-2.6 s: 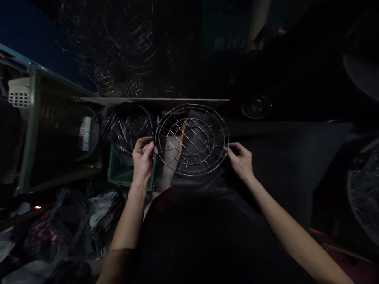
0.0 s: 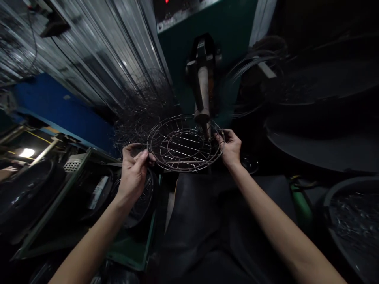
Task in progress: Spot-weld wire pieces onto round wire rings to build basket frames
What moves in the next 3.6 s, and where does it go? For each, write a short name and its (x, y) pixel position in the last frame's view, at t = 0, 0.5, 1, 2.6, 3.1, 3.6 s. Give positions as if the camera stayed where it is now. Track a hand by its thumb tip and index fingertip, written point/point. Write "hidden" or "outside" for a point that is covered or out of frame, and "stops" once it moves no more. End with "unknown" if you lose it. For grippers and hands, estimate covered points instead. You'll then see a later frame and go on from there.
round wire basket frame: (185, 144) (186, 143) (184, 143) hidden (189, 232) (190, 235)
left hand: (151, 148)/(139, 145) (152, 152)/(140, 145) (150, 154)/(136, 149) (185, 171)/(198, 151) (202, 210)/(208, 203) (201, 208)/(204, 208)
right hand: (215, 133)/(217, 133) (218, 133)/(222, 134) (216, 132)/(219, 131) (203, 196)/(199, 184) (199, 190)/(204, 190) (197, 192)/(195, 192)

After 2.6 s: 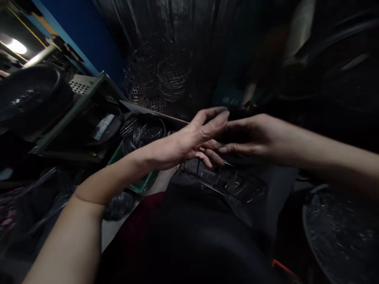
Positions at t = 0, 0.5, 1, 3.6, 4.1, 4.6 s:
round wire basket frame: hidden (214, 175) (208, 178) (168, 77) stops
segmented round wire jig: hidden hidden hidden (207, 183) (214, 181) (229, 188)
left hand: (233, 125)/(238, 114) (207, 167)/(212, 165) (205, 167)/(205, 168) (189, 167)/(192, 170) (198, 166)/(196, 167) (199, 159)/(202, 153)
right hand: (220, 156)/(214, 147) (208, 153)/(208, 155) (203, 154)/(199, 154) (356, 46)/(358, 47) unknown

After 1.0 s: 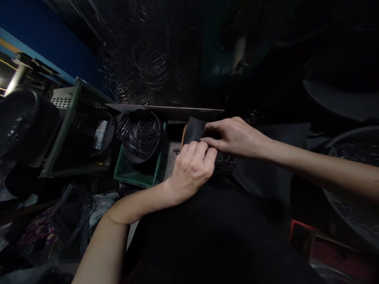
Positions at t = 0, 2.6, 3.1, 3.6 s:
round wire basket frame: (210, 160) (143, 64) stops
segmented round wire jig: hidden (216, 164) (223, 161) (238, 163)
left hand: (208, 149)/(209, 150) (195, 153)/(198, 156) (203, 150)/(201, 151) (201, 143)/(203, 136)
right hand: (203, 138)/(200, 138) outside unknown

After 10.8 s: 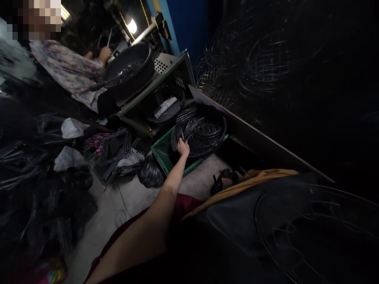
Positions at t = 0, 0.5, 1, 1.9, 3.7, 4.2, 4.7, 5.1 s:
segmented round wire jig: (326, 248) (326, 248) (326, 248) (267, 222) (253, 177) (264, 191) (272, 197) (288, 197)
large plain wire ring: (320, 241) (320, 241) (320, 241) (279, 230) (295, 196) (305, 207) (318, 213) (337, 210)
wire ring with crossbars: (192, 133) hidden hidden (277, 225) (251, 187) (262, 199) (272, 207) (287, 205)

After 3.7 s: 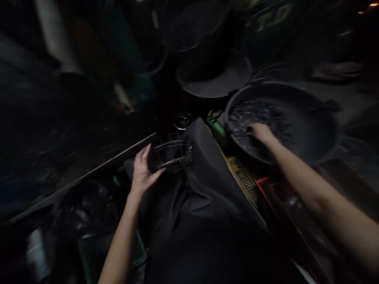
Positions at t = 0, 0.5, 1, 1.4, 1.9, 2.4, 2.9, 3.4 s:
segmented round wire jig: (172, 155) (181, 151) (185, 148) (184, 141) (182, 135) (180, 126) (179, 123) (179, 121)
large plain wire ring: (171, 148) (179, 143) (181, 140) (178, 134) (174, 129) (170, 120) (169, 116) (168, 114)
wire ring with crossbars: (173, 163) (182, 157) (186, 153) (184, 147) (183, 141) (179, 131) (178, 128) (177, 127)
small bent wire pieces: hidden hidden hidden (188, 138) (181, 133) (177, 127) (175, 125) (175, 123)
left hand: (166, 166)/(152, 144) (175, 160)/(155, 138) (173, 156)/(164, 141) (172, 152)/(169, 133) (171, 148)/(169, 130) (169, 142)/(166, 125) (167, 139)/(166, 123) (167, 138)/(165, 121)

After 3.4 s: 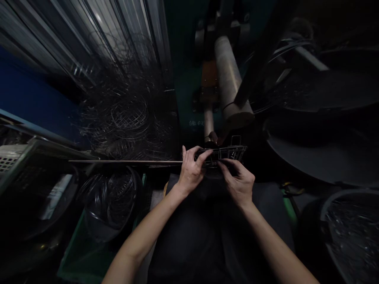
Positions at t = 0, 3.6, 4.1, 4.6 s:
segmented round wire jig: (222, 155) (217, 166) (220, 163) (223, 154)
large plain wire ring: (222, 149) (218, 158) (220, 157) (223, 148)
wire ring with crossbars: (219, 162) (216, 173) (218, 168) (220, 160)

